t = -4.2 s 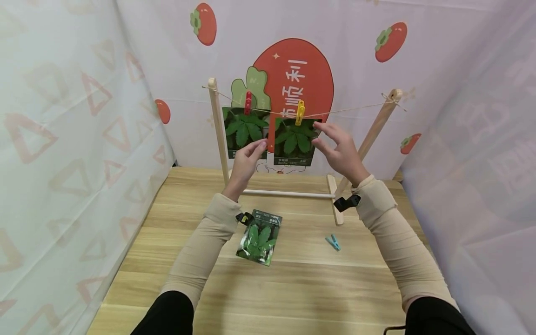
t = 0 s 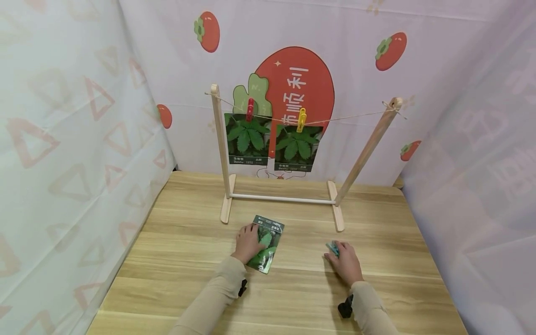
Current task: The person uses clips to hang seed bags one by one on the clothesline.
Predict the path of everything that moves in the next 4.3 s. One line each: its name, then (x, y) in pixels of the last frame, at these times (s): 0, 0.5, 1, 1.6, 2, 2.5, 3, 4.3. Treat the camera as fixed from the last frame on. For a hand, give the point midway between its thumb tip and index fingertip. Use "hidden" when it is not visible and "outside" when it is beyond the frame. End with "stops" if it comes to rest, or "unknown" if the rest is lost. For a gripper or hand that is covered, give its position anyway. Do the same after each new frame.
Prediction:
green seed bag: (264, 245) (262, 244) (261, 245) (262, 247) (262, 247) (264, 242) (267, 237) (274, 227)
light blue clothespin: (334, 248) (334, 246) (331, 245) (332, 244) (330, 244) (331, 240) (333, 234) (336, 219)
left hand: (262, 237) (258, 238) (252, 235) (253, 234) (252, 235) (253, 232) (255, 227) (261, 217)
right hand: (332, 249) (332, 248) (329, 245) (328, 245) (328, 245) (328, 240) (331, 234) (334, 219)

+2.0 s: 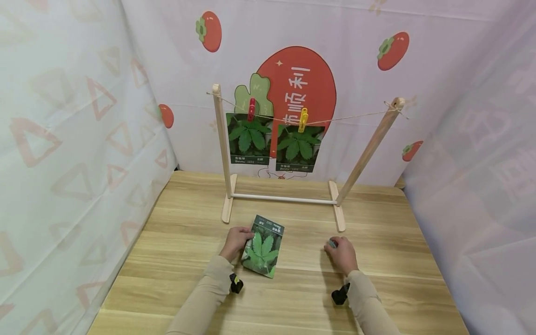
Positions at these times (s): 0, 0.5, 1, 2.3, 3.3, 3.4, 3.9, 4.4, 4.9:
green seed bag: (263, 247) (265, 242) (268, 237) (275, 226) (287, 207) (288, 205) (296, 197) (308, 187) (316, 176)
light blue clothespin: (332, 244) (332, 240) (335, 234) (337, 219) (348, 192) (350, 188) (357, 174) (359, 154) (362, 135)
left hand: (254, 235) (254, 232) (256, 227) (262, 217) (271, 200) (273, 198) (280, 191) (291, 180) (299, 171)
right hand: (329, 245) (329, 240) (332, 234) (335, 219) (350, 188) (352, 185) (360, 169) (363, 150) (366, 131)

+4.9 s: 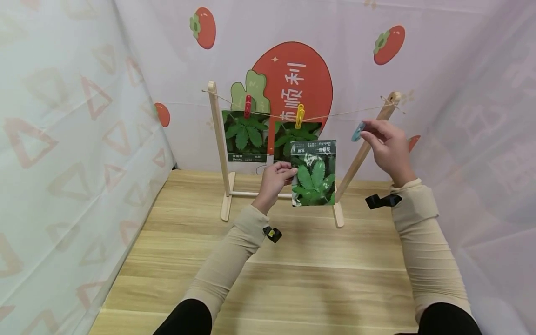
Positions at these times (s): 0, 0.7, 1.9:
green seed bag: (313, 173) (330, 162) (352, 151)
light blue clothespin: (358, 131) (362, 109) (359, 110)
left hand: (296, 168) (312, 157) (336, 146)
right hand: (363, 127) (369, 100) (363, 97)

